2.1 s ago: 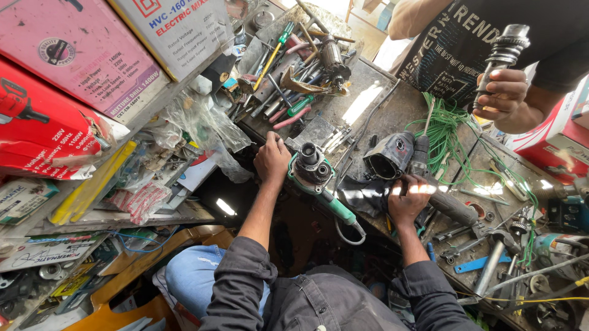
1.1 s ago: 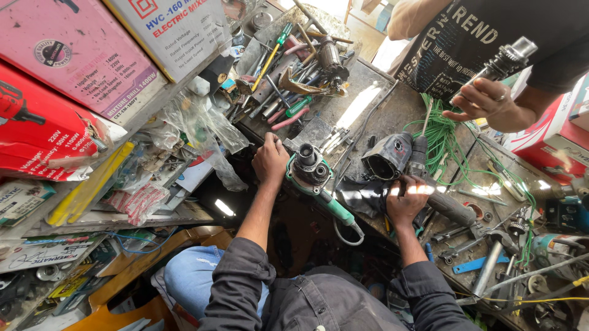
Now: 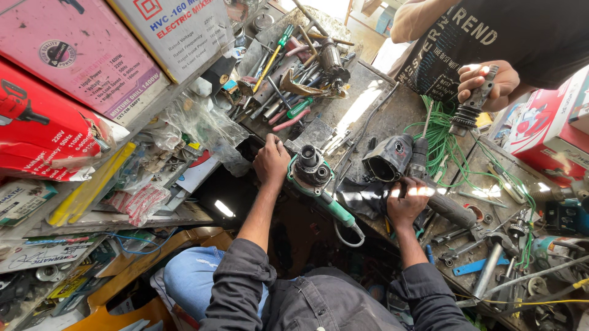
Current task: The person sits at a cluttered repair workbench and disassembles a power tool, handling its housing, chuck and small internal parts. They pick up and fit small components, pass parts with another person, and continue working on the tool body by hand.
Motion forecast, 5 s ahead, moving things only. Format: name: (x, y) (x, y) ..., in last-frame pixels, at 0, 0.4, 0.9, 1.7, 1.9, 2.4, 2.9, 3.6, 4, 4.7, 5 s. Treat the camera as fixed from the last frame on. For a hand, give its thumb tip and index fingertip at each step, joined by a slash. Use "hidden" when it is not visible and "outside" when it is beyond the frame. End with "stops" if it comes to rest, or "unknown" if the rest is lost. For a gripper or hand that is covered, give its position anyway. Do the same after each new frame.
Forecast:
right hand: (398, 184)/(402, 180) (398, 184)/(402, 181) (397, 184)/(402, 179) (399, 184)/(404, 180) (399, 184)/(404, 180) (398, 184)/(403, 180) (397, 186)/(402, 182) (394, 187)/(399, 183) (395, 186)/(399, 182) (399, 188)/(406, 182) (358, 187)/(369, 171)

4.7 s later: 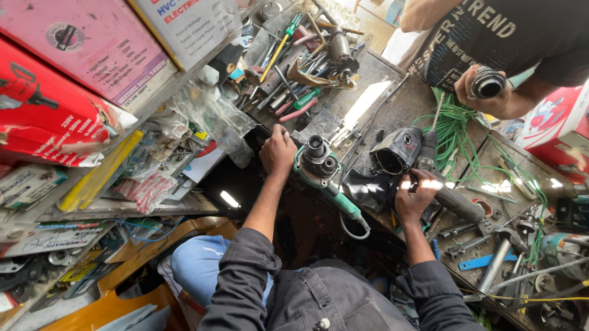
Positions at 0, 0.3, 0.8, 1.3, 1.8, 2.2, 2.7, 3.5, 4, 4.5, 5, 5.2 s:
left hand: (287, 134)/(283, 133) (290, 132)/(286, 131) (290, 131)/(286, 131) (288, 132)/(284, 132) (293, 129)/(300, 122) (330, 148)/(324, 129) (337, 154)/(333, 135) (334, 156)/(331, 137) (333, 153)/(329, 133) (335, 156)/(331, 135) (325, 163)/(321, 143) (332, 162)/(328, 140)
right hand: (406, 177)/(413, 172) (365, 175)/(377, 159) (309, 162)/(328, 132) (307, 162)/(324, 137) (332, 168)/(345, 138) (336, 164)/(346, 139) (337, 165)/(344, 141) (337, 164)/(342, 140) (337, 163)/(343, 140) (355, 170)/(360, 146) (396, 195)/(410, 186) (387, 200)/(404, 190)

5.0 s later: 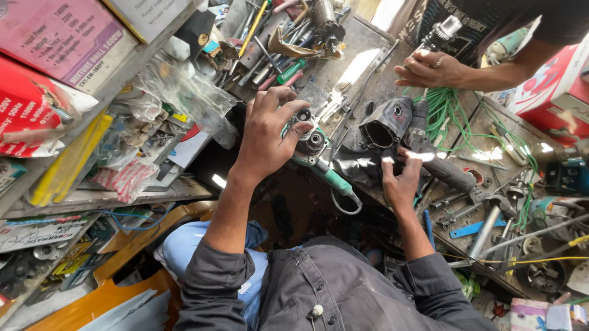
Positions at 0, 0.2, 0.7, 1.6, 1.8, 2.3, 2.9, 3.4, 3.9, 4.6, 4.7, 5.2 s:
left hand: (311, 126)/(306, 105) (318, 125)/(312, 102) (359, 95)/(336, 77) (342, 91)/(325, 83) (342, 88)/(327, 82) (344, 66)/(340, 74) (348, 63)/(356, 77) (360, 81)/(353, 82) (349, 72)/(340, 88) (338, 72)/(333, 82) (339, 71)/(333, 81) (341, 69)/(339, 76)
right hand: (386, 161)/(399, 151) (377, 166)/(393, 154) (374, 164)/(381, 164) (370, 163)/(378, 163) (369, 162)/(378, 161) (374, 157)/(383, 157) (376, 157)/(384, 155) (378, 158)/(387, 158) (378, 161)/(384, 160) (363, 164)/(373, 157) (366, 163)/(373, 157) (371, 160)/(375, 159)

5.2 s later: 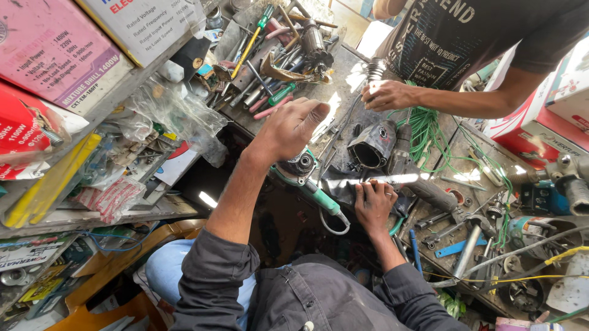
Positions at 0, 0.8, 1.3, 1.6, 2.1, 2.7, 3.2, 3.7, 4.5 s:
dark cloth rag: (348, 186) (348, 186) (348, 186) (348, 186) (354, 189) (399, 191) (410, 197) (384, 203) (389, 213)
left hand: (327, 107)/(325, 111) (330, 106)/(326, 112) (331, 108)/(322, 121) (332, 109)/(326, 115) (332, 109)/(324, 115) (325, 109)/(319, 111) (373, 213)/(359, 176) (356, 183)/(381, 190) (378, 191)/(365, 199)
right hand: (357, 187)/(361, 186) (360, 189)/(365, 186) (355, 188)/(364, 189) (349, 191)/(365, 189) (368, 187)/(371, 187) (447, 188)/(435, 179) (444, 194)/(420, 176) (376, 240)/(362, 184) (405, 200)/(354, 197)

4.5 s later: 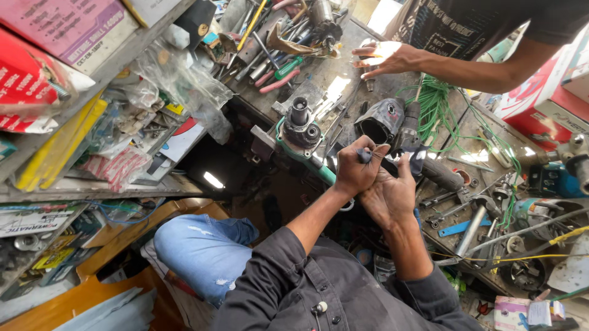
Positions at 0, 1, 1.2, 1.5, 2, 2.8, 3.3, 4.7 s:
dark cloth rag: (394, 163) (389, 169) (391, 166) (385, 168) (383, 167) (378, 171) (381, 163) (371, 156)
left hand: (383, 145)/(371, 155) (402, 179)/(395, 158) (390, 161)/(384, 156) (374, 150)/(377, 155) (373, 142)/(371, 162) (370, 134)/(372, 151) (384, 145)/(372, 152) (353, 115)/(367, 135)
right hand: (409, 157)/(359, 153) (390, 159)/(383, 139) (357, 160)/(378, 142) (354, 156)/(384, 132) (358, 169)/(370, 140) (404, 175)/(394, 140) (404, 168)/(393, 139) (364, 170)/(393, 136)

